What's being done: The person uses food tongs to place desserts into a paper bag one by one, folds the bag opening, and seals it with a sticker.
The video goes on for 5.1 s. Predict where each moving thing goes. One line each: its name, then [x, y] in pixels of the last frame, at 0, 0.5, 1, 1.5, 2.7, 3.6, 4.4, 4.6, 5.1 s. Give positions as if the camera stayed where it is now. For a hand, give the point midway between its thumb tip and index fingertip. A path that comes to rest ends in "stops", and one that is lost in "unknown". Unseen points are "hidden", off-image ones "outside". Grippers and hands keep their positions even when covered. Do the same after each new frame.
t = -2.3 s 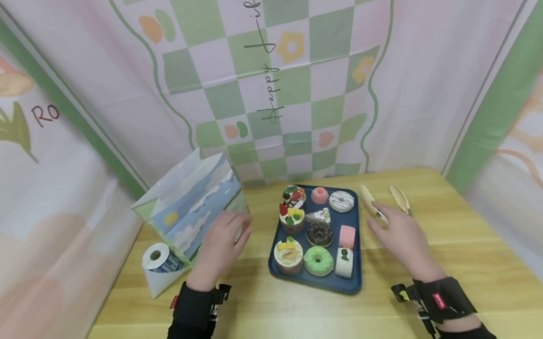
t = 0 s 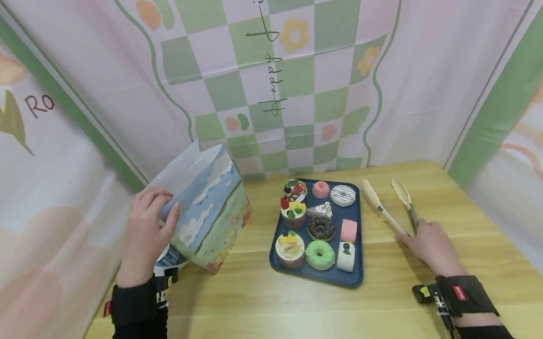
blue and green paper bag: [202, 207] [204, 207] [210, 207] [211, 208] [207, 213] [208, 215] stops
cream-tipped metal tongs: [397, 211] [396, 210] [397, 210] [397, 208] [378, 216] [379, 243] [383, 261] stops
left hand: [188, 203] [204, 206] [214, 202] [219, 207] [220, 227] [227, 233] stops
right hand: [415, 235] [413, 237] [418, 226] [419, 228] [401, 223] [402, 249] [410, 270] [412, 273] [411, 275]

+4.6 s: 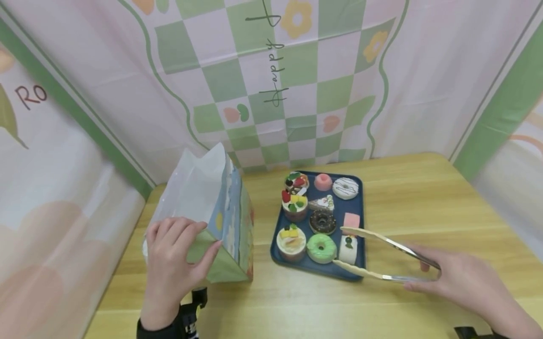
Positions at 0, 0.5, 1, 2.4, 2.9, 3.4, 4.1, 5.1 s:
blue and green paper bag: [209, 213] [208, 213] [207, 214] [205, 217] [206, 216] [204, 216] [205, 216] [200, 219]
cream-tipped metal tongs: [387, 258] [386, 261] [385, 259] [371, 221] [358, 204] [338, 187] [314, 170] [258, 161]
white roll cake with green topping: [348, 249] [348, 249] [348, 249] [330, 206] [318, 188] [297, 174] [276, 164] [220, 159]
right hand: [416, 268] [414, 271] [411, 268] [403, 237] [389, 211] [373, 203] [349, 176] [296, 164]

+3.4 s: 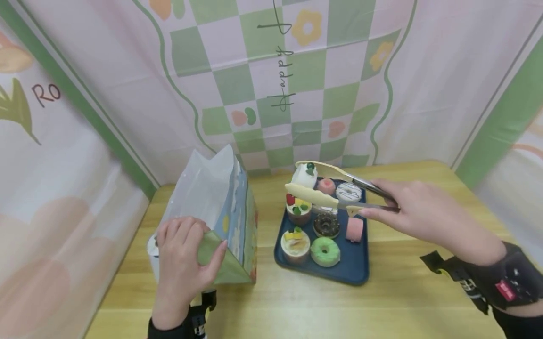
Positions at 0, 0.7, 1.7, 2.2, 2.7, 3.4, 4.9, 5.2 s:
cream-tipped metal tongs: [344, 190] [321, 173] [268, 162] [245, 171] [234, 177] [238, 178] [326, 187] [340, 188]
white roll cake with green topping: [304, 177] [283, 166] [229, 159] [211, 174] [204, 181] hidden hidden hidden
right hand: [378, 206] [356, 180] [305, 166] [279, 172] [267, 174] [274, 178] [352, 193] [364, 198]

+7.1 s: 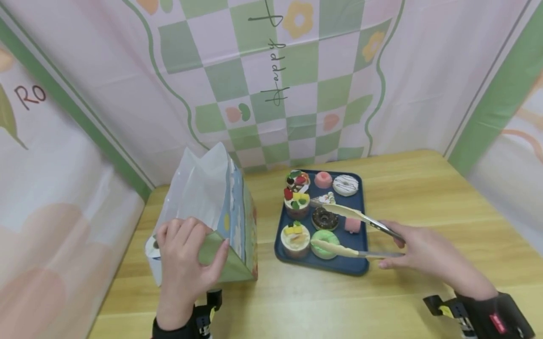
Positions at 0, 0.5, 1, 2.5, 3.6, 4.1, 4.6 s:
cream-tipped metal tongs: [361, 236] [362, 247] [364, 251] [364, 253] [367, 249] [368, 240] [365, 226]
green frosted donut: [325, 244] [325, 244] [325, 244] [326, 243] [326, 238] [326, 228] [322, 215]
right hand: [388, 242] [387, 251] [389, 254] [390, 262] [394, 259] [395, 248] [393, 234]

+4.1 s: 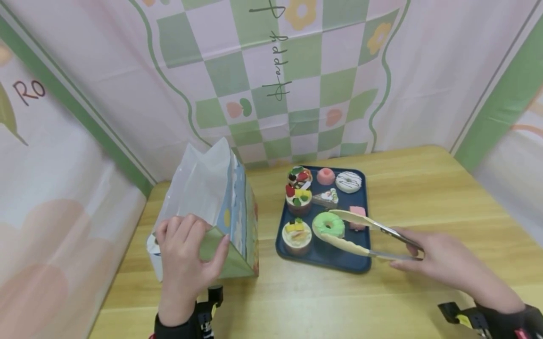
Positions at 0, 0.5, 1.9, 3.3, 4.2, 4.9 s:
cream-tipped metal tongs: [371, 238] [368, 225] [356, 186] [299, 155] [252, 169] [243, 176]
green frosted donut: [328, 226] [324, 213] [305, 175] [242, 149] [198, 169] [194, 176]
right hand: [399, 247] [397, 233] [395, 203] [333, 163] [288, 171] [277, 175]

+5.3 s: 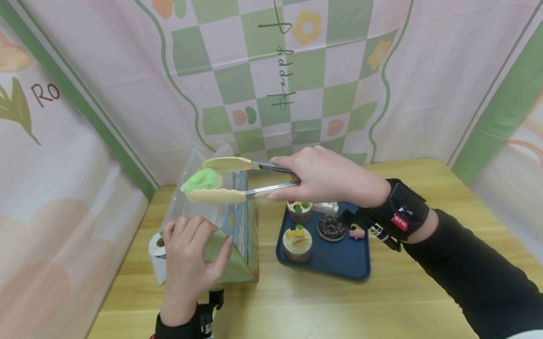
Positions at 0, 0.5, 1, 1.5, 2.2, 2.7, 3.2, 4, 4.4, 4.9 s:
cream-tipped metal tongs: [249, 180] [262, 179] [293, 182] [317, 187] [340, 196] [349, 207] [355, 217] [359, 230] [358, 235] [358, 235]
right hand: [282, 181] [295, 182] [323, 189] [343, 194] [368, 202] [375, 212] [385, 222] [386, 239] [384, 245] [383, 246]

